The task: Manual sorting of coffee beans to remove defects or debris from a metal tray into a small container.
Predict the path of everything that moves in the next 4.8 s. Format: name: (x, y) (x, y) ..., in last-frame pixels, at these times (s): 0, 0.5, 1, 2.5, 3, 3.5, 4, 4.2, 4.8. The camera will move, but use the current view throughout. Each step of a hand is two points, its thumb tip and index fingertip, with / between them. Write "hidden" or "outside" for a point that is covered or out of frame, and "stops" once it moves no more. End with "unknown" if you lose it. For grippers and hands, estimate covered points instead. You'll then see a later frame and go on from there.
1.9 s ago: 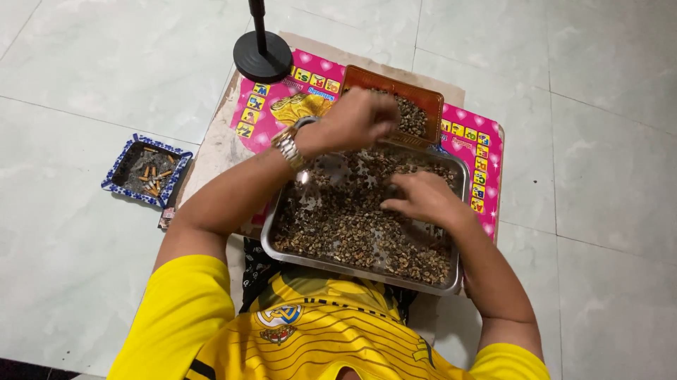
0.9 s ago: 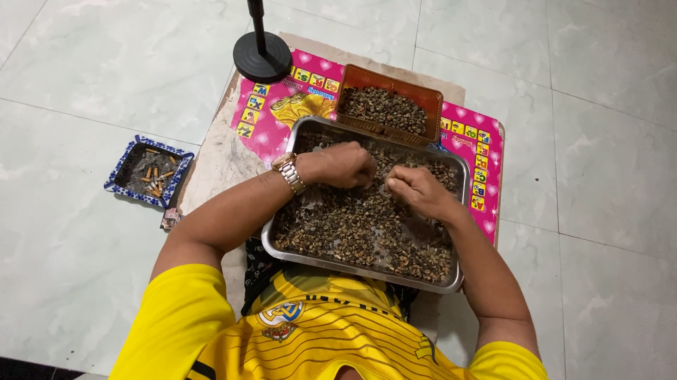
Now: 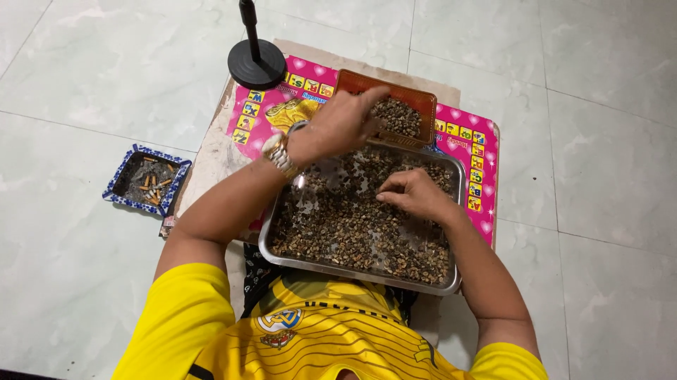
left hand: (377, 119)/(390, 93) (351, 204)/(354, 190) (357, 210)/(354, 205) (361, 196)/(357, 195) (359, 196)/(355, 196) (354, 196)/(354, 194) (353, 193)/(354, 190) (354, 194)/(353, 191) (359, 184)/(359, 184)
right hand: (380, 195)/(378, 194) (395, 118)/(405, 90) (377, 216)/(376, 198) (401, 131)/(407, 125) (389, 181)/(387, 181) (384, 196)/(382, 182) (384, 196)/(387, 198) (390, 168)/(394, 170) (382, 200)/(381, 183)

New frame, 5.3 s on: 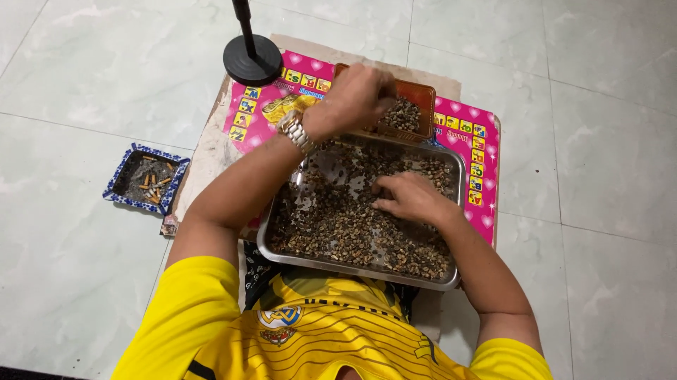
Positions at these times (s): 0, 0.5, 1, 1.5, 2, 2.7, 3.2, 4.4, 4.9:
left hand: (380, 96)/(386, 103) (375, 102)/(381, 111) (357, 192)/(355, 189) (361, 206)/(349, 196) (356, 194)/(352, 191) (359, 179)/(356, 183) (389, 118)/(404, 103) (415, 221)/(436, 218) (364, 178)/(367, 176)
right hand: (378, 207)/(380, 193) (373, 218)/(376, 198) (372, 200)/(371, 199) (390, 145)/(396, 146) (384, 167)/(381, 150) (387, 201)/(387, 199) (383, 206)/(388, 204) (384, 197)/(376, 187) (388, 181)/(387, 183)

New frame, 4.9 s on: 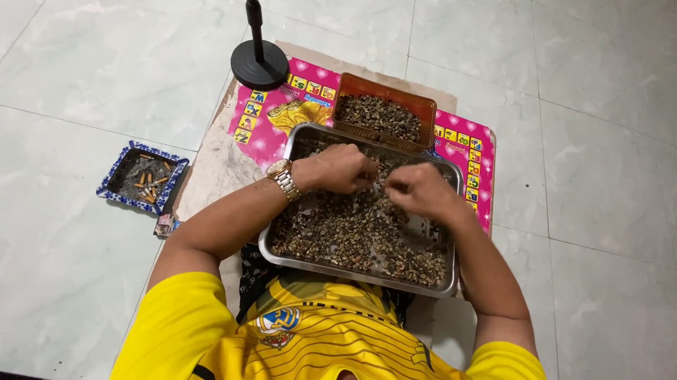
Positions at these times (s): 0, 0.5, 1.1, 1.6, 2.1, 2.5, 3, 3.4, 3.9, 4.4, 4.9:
left hand: (366, 184)/(368, 183) (369, 186)/(370, 182) (367, 193)/(369, 186) (358, 195)/(357, 191) (360, 198)/(355, 196) (363, 182)/(361, 186) (377, 181)/(378, 182) (376, 174)/(377, 173) (375, 179)/(378, 178) (364, 190)/(358, 182) (356, 213)/(359, 204)
right hand: (389, 189)/(388, 191) (415, 130)/(415, 127) (404, 146)/(407, 144) (390, 191)/(388, 188) (384, 189)/(386, 192) (388, 185)/(381, 186) (384, 186)/(369, 184) (385, 174)/(384, 185) (408, 119)/(409, 116) (394, 174)/(396, 163) (377, 221)/(379, 215)

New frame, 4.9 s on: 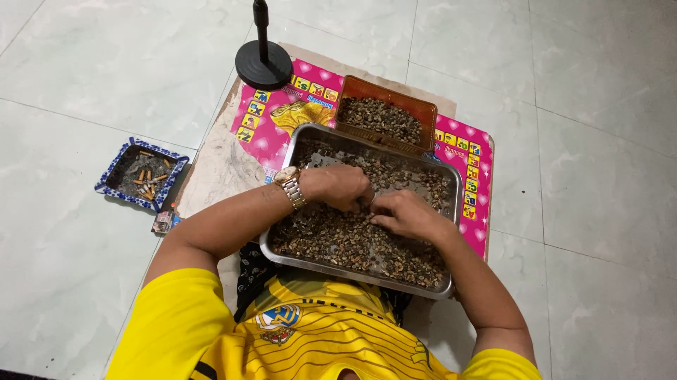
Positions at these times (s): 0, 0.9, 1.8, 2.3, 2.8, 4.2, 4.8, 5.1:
left hand: (356, 214)/(358, 205) (337, 230)/(354, 224) (360, 190)/(357, 190) (365, 182)/(366, 181) (363, 174)/(368, 175) (358, 200)/(363, 194) (364, 189)/(358, 191) (369, 180)/(370, 184)
right hand: (376, 222)/(378, 216) (376, 234)/(371, 220) (379, 195)/(379, 184) (384, 189)/(383, 189) (387, 190)/(382, 188) (380, 190)/(382, 190) (380, 191)/(380, 193) (379, 191)/(380, 195)

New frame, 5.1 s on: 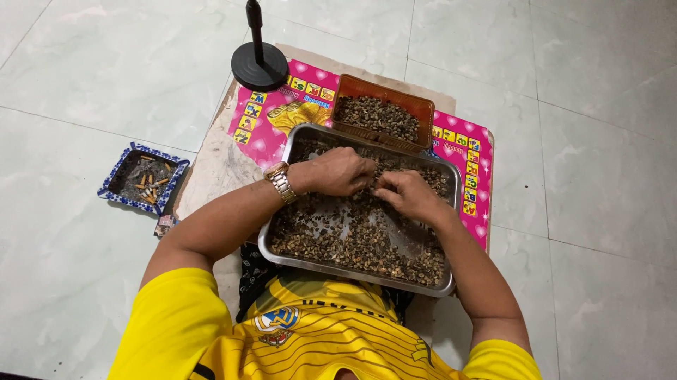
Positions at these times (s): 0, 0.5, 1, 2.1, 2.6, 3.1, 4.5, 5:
left hand: (368, 177)/(369, 181) (385, 88)/(392, 94) (368, 127)/(368, 130) (365, 177)/(369, 177) (367, 169)/(375, 171) (361, 187)/(364, 183) (352, 192)/(346, 195) (352, 193)/(343, 198)
right hand: (378, 188)/(380, 193) (421, 97)/(421, 104) (414, 149)/(419, 143) (382, 186)/(385, 188) (378, 196)/(385, 185) (383, 183)/(387, 183) (384, 185)/(384, 191) (383, 189)/(381, 190)

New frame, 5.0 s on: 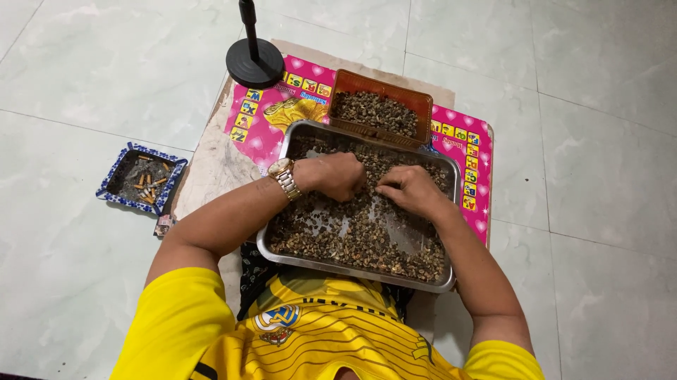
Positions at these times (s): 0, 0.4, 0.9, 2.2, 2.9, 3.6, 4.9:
left hand: (350, 189)/(340, 195) (353, 174)/(353, 168) (357, 184)/(349, 188) (344, 171)/(343, 176) (339, 184)/(345, 177) (344, 196)/(343, 194) (348, 185)/(347, 181)
right hand: (381, 185)/(379, 186) (385, 184)/(385, 182) (381, 185)/(383, 184) (384, 192)/(390, 190) (390, 161)/(388, 153) (374, 207)/(379, 203) (376, 199)/(381, 196)

